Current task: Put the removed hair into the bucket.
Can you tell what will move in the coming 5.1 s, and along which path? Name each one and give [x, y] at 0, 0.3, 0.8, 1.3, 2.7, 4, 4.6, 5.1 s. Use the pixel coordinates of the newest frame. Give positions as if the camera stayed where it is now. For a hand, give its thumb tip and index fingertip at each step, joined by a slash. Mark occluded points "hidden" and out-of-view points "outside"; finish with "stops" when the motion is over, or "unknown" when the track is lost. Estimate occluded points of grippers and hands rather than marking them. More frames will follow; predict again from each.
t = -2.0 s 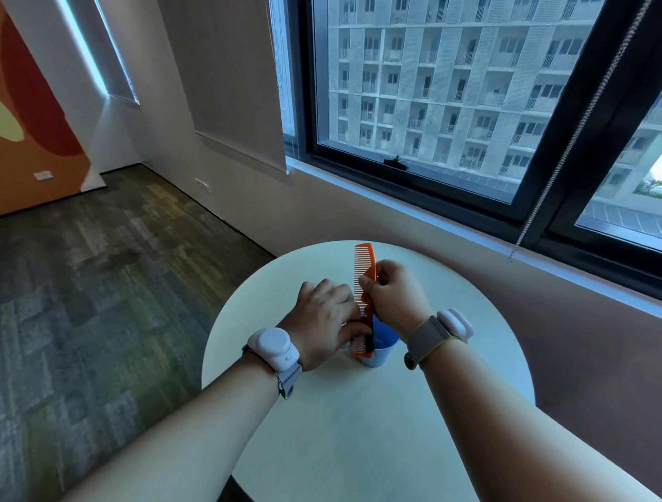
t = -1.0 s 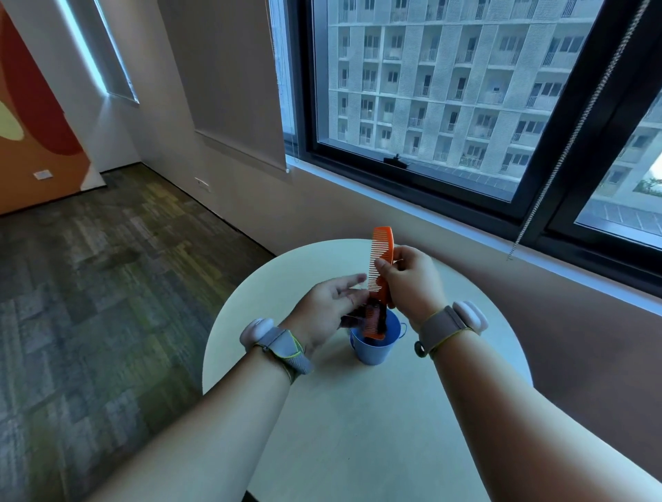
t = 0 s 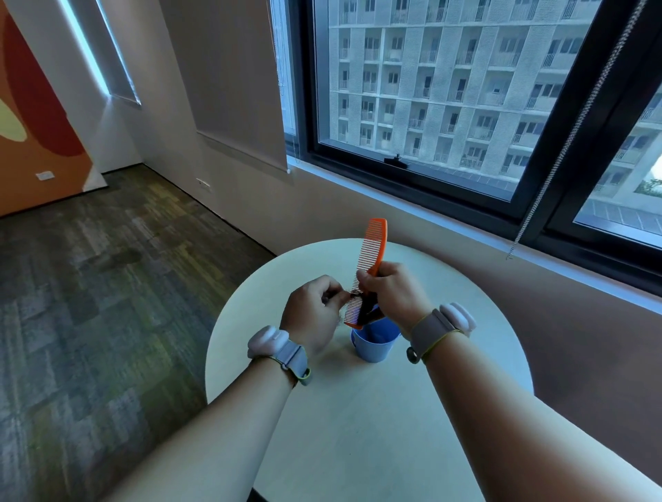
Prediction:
orange comb: [367, 273] [368, 272] [366, 274] [363, 276] [357, 297] [375, 276] [391, 280] [396, 276]
clump of dark hair: [364, 306] [361, 307] [370, 306] [367, 312] [364, 331] [361, 302] [363, 299] [360, 285]
left hand: [345, 292]/[343, 298] [351, 289]/[359, 285] [356, 289]/[361, 293] [352, 292]/[359, 295] [357, 302]/[354, 316] [344, 294]/[341, 276] [352, 302]/[349, 300] [351, 294]/[351, 292]
right hand: [358, 272]/[358, 281] [357, 274]/[355, 280] [359, 273]/[352, 279] [357, 275]/[350, 280] [352, 295]/[345, 308] [363, 276]/[363, 284] [379, 277]/[379, 289] [382, 269]/[380, 278]

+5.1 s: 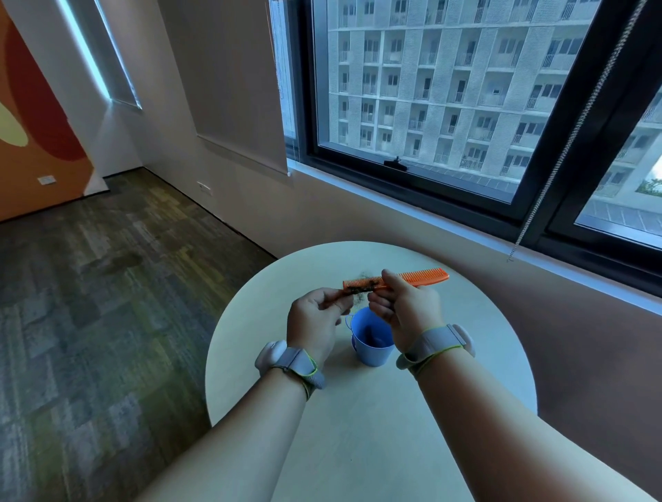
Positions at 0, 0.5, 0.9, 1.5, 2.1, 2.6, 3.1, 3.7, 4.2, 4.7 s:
orange comb: [395, 281] [364, 294] [378, 292] [371, 309] [368, 292] [380, 285] [371, 285] [368, 298] [367, 305] [346, 311]
clump of dark hair: [359, 290] [346, 306] [360, 308] [344, 332] [372, 321] [379, 314] [371, 318] [374, 326] [370, 335] [356, 341]
left hand: [350, 299]/[350, 297] [323, 302]/[328, 306] [365, 318]/[366, 282] [330, 331]/[330, 334] [344, 313]/[356, 294] [356, 305]/[360, 312] [361, 304]/[365, 297] [356, 318]/[363, 310] [349, 321]/[352, 323] [341, 324]/[349, 327]
right hand: [382, 274]/[379, 283] [355, 289]/[365, 296] [369, 288]/[377, 292] [365, 321]/[362, 326] [361, 287]/[355, 295] [380, 273]/[374, 292] [372, 289]/[361, 293] [369, 294]/[370, 308] [367, 299]/[368, 308] [344, 305]/[345, 318]

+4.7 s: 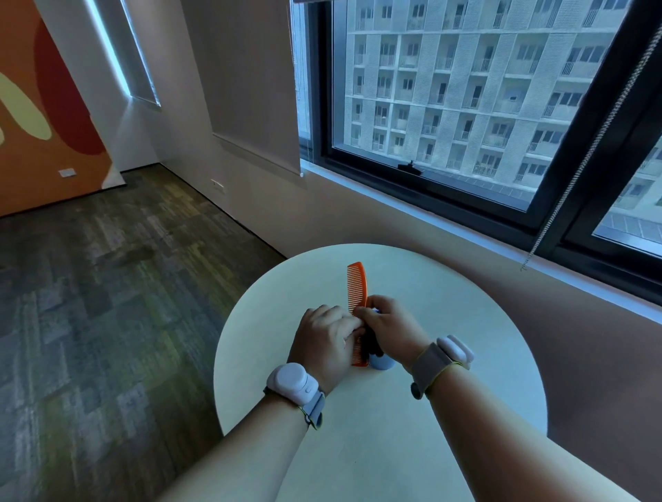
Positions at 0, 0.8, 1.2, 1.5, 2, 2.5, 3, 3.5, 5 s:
orange comb: [358, 313] [337, 271] [298, 263] [273, 263] [284, 271] [293, 278] [290, 284] [273, 286] [303, 289]
clump of dark hair: [367, 343] [348, 304] [315, 295] [289, 293] [302, 297] [311, 305] [310, 311] [293, 312] [315, 313]
left hand: [354, 325]/[361, 329] [337, 281]/[337, 285] [303, 274]/[305, 278] [276, 274]/[279, 277] [287, 274]/[290, 282] [296, 284]/[300, 291] [294, 290]/[299, 296] [278, 292]/[282, 300] [296, 308]/[290, 315]
right hand: [357, 306]/[357, 319] [336, 266]/[330, 276] [300, 257]/[292, 267] [272, 255]/[265, 265] [283, 260]/[290, 242] [293, 268]/[294, 253] [291, 273]/[289, 262] [277, 276]/[272, 265] [307, 273]/[292, 252]

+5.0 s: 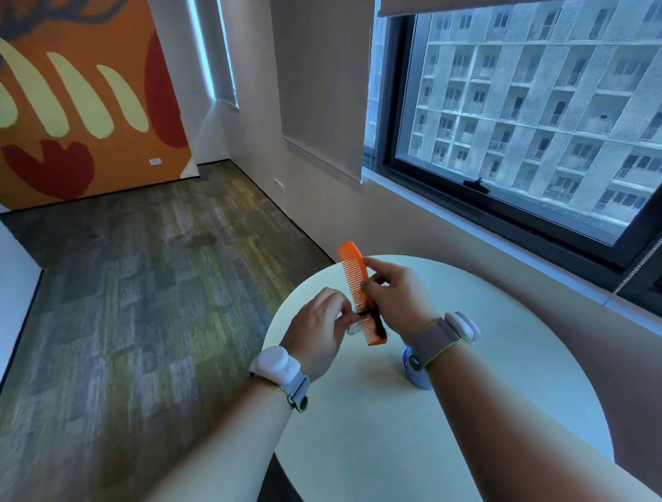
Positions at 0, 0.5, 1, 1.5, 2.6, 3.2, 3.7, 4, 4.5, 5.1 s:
orange comb: [362, 294] [362, 301] [368, 296] [376, 298] [378, 308] [387, 298] [392, 306] [391, 313] [405, 318] [433, 308]
clump of dark hair: [371, 319] [371, 323] [373, 322] [382, 316] [359, 325] [394, 342] [385, 346] [369, 340] [380, 353] [373, 355]
left hand: [354, 311]/[347, 316] [353, 309]/[344, 318] [349, 320]/[367, 324] [372, 306]/[375, 305] [338, 332]/[308, 326] [385, 336]/[388, 335] [367, 343]/[361, 351] [346, 334]/[360, 330] [342, 299]/[349, 303] [336, 328]/[336, 334]
right hand: [368, 278]/[356, 257] [367, 289]/[352, 268] [373, 285]/[361, 260] [380, 286]/[377, 261] [380, 294]/[372, 265] [391, 288]/[385, 273] [399, 292]/[383, 282] [397, 298]/[379, 290] [411, 311]/[392, 322] [407, 306]/[413, 310]

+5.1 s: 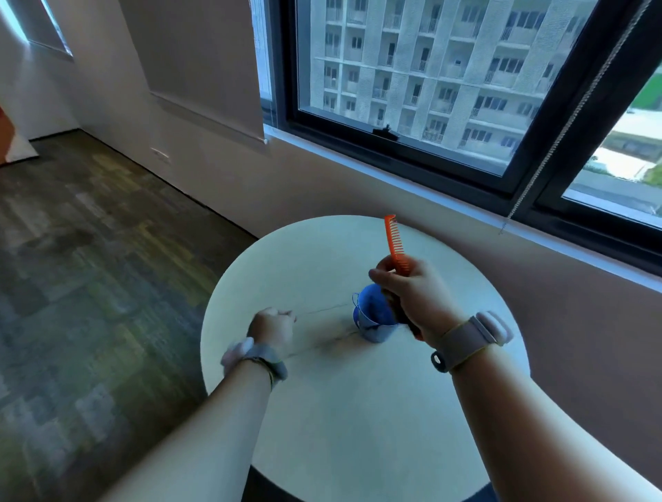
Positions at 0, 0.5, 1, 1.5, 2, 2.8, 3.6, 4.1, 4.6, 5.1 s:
orange comb: [400, 272] [395, 278] [365, 317] [400, 283] [398, 266] [367, 256] [365, 250] [392, 252] [392, 253] [387, 248]
clump of dark hair: [336, 331] [375, 316] [356, 343] [363, 335] [375, 298] [349, 290] [350, 279] [384, 285] [383, 276] [376, 268]
left hand: [290, 314]/[292, 321] [372, 315]/[371, 327] [343, 332]/[345, 347] [348, 327]/[351, 306] [381, 276]/[395, 273] [348, 271]/[351, 276] [346, 253]/[350, 257] [374, 267]/[384, 254] [383, 281]/[397, 252] [379, 269]/[398, 248]
right hand: [372, 275]/[380, 279] [377, 252]/[380, 280] [346, 301]/[353, 324] [380, 272]/[378, 286] [381, 275]/[385, 262] [357, 256]/[366, 239] [349, 266]/[345, 267] [391, 268]/[399, 279] [388, 272]/[381, 264] [384, 266]/[380, 269]

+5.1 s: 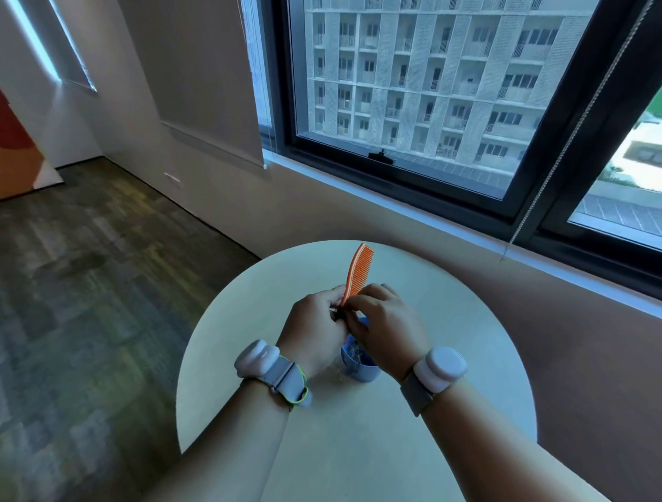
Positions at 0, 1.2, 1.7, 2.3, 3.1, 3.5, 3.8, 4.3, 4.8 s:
orange comb: [352, 290] [349, 283] [361, 285] [366, 291] [364, 288] [374, 294] [372, 304] [371, 285] [374, 296]
clump of dark hair: [339, 312] [338, 308] [347, 302] [342, 303] [346, 302] [347, 304] [351, 306] [348, 294] [348, 302]
left hand: [342, 313]/[364, 290] [334, 305]/[338, 286] [347, 311]/[356, 285] [351, 304]/[355, 303] [355, 308]/[362, 305] [357, 308]/[362, 301] [358, 310]/[363, 303] [358, 301]/[357, 286] [356, 304]/[361, 291]
right hand: [347, 310]/[344, 312] [359, 314]/[359, 307] [355, 300]/[351, 295] [370, 303]/[374, 311] [362, 298]/[357, 293] [364, 300]/[366, 305] [366, 305]/[371, 310] [368, 290]/[365, 282] [370, 296]/[368, 311]

